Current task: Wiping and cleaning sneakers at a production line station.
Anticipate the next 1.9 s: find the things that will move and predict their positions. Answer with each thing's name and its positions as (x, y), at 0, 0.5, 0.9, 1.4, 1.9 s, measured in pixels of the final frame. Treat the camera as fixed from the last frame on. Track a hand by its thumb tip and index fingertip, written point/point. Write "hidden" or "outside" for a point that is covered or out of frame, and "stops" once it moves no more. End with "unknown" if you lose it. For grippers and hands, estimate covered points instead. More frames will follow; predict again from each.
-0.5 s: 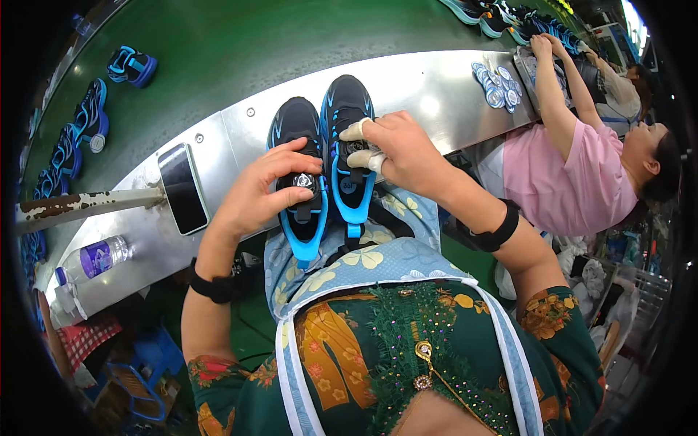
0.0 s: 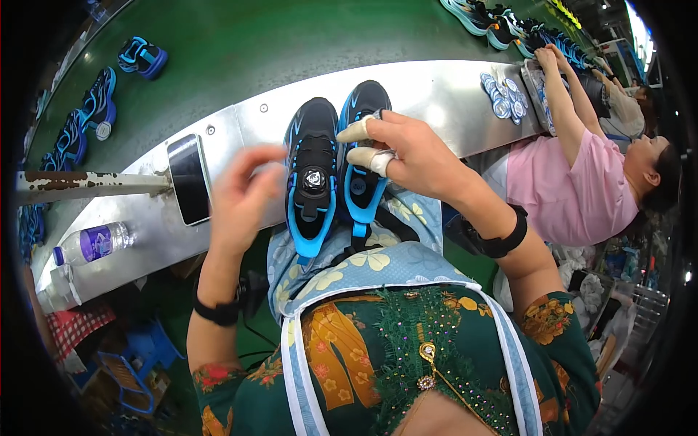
black and blue sneaker: (312, 174) (309, 170) (310, 171) (308, 173) (307, 144)
left hand: (286, 180)/(294, 174) (289, 192)/(312, 199) (289, 190)/(313, 196) (294, 192)/(316, 195) (292, 172)/(305, 168)
right hand: (352, 160)/(345, 136) (310, 196)/(299, 181) (322, 190)/(310, 162) (314, 176)/(319, 169) (363, 174)/(355, 131)

